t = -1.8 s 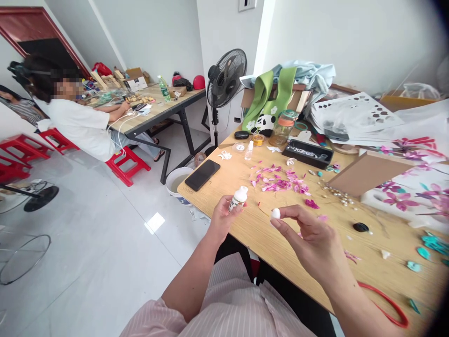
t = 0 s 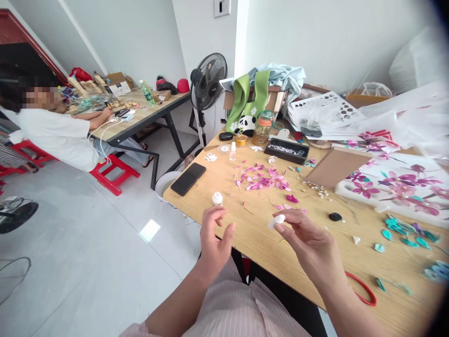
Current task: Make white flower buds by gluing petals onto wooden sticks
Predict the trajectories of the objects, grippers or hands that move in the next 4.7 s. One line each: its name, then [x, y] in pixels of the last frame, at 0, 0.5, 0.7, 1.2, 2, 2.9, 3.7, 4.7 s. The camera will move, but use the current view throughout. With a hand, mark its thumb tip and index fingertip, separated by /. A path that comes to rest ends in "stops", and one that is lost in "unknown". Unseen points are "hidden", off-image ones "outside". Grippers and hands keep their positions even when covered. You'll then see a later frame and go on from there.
white flower bud: [277, 221] [303, 230] [309, 225] [326, 207] [348, 218] [326, 227] [326, 232] [219, 209]
left hand: [231, 223]/[226, 211] [301, 235]/[301, 233] [309, 230]/[306, 230] [328, 215]/[321, 215] [351, 225]/[341, 217] [332, 236]/[325, 224] [328, 237]/[320, 228] [220, 216]/[222, 212]
right hand: [277, 224]/[275, 223] [302, 236]/[298, 229] [314, 237]/[308, 221] unknown

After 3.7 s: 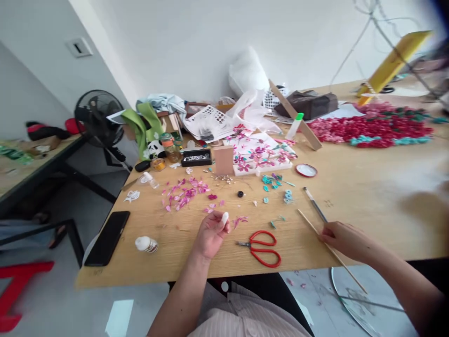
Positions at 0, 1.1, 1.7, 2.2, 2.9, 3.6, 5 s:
white flower bud: [224, 219] [128, 268] [118, 252] stops
long wooden stick: [331, 249] hidden [140, 188] [143, 189] [142, 190] stops
left hand: [224, 224]/[222, 217] [128, 278]/[136, 267] [115, 255]/[123, 250] stops

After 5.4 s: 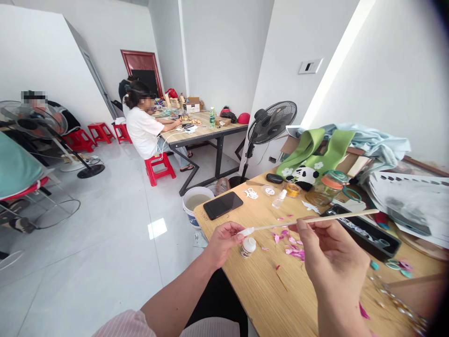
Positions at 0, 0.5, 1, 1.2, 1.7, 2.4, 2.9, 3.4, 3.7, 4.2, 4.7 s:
long wooden stick: [317, 220] [315, 220] [312, 220] [311, 220] [308, 220] [306, 220] [308, 220] [304, 220] [306, 220] [325, 222] [322, 222]
right hand: [297, 221]/[299, 226] [297, 222]/[298, 225] [295, 224]/[295, 225] [294, 223]/[294, 225] [292, 223]/[292, 225] [291, 223]/[291, 225] [291, 224]/[292, 225] [288, 224]/[288, 225] [289, 224]/[290, 226] [302, 225]/[303, 227] [302, 224]/[304, 229]

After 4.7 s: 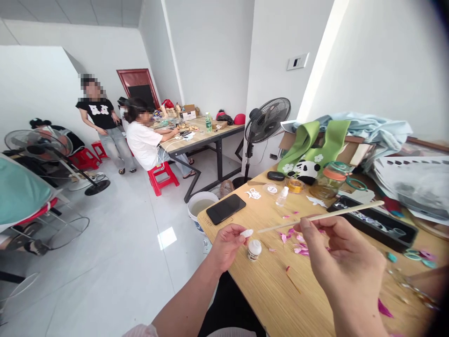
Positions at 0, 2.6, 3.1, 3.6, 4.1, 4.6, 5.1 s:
long wooden stick: [321, 217] hidden [318, 219] [318, 220] [319, 221] [306, 220] [345, 221]

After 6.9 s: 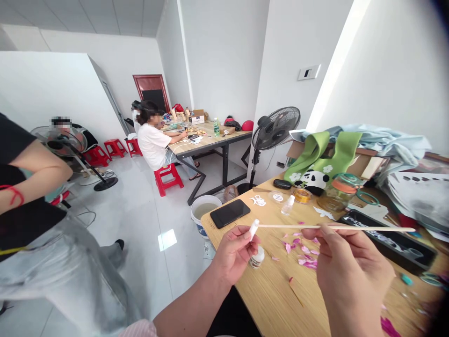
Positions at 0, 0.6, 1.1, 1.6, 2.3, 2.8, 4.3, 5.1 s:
white flower bud: [253, 228] [255, 228] [255, 229] [255, 230] [252, 227] [257, 228] [259, 244] [265, 250]
long wooden stick: [336, 227] [339, 228] [341, 228] [335, 225] [339, 226] [340, 228] [352, 231] [361, 235]
left hand: [252, 233]/[252, 231] [254, 234]/[254, 231] [255, 235]/[254, 232] [254, 236]/[254, 233] [256, 235]/[251, 230] [260, 236]/[254, 231] [256, 246]/[258, 242] [260, 251]/[264, 254]

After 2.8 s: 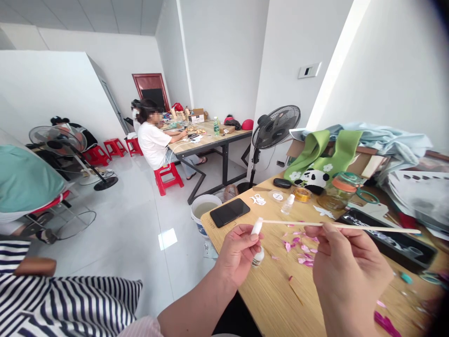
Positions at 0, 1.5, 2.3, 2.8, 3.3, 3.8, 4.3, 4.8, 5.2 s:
white flower bud: [257, 227] [259, 243] [264, 249] [287, 272] outside outside outside outside outside
long wooden stick: [341, 227] [353, 230] [363, 234] outside hidden hidden hidden hidden hidden
left hand: [260, 235]/[254, 230] [256, 245]/[258, 241] [260, 251]/[264, 253] [282, 271]/[292, 283] outside outside outside outside outside
right hand: [322, 224]/[326, 230] [343, 234]/[351, 233] [365, 241]/[373, 240] [436, 269]/outside unknown

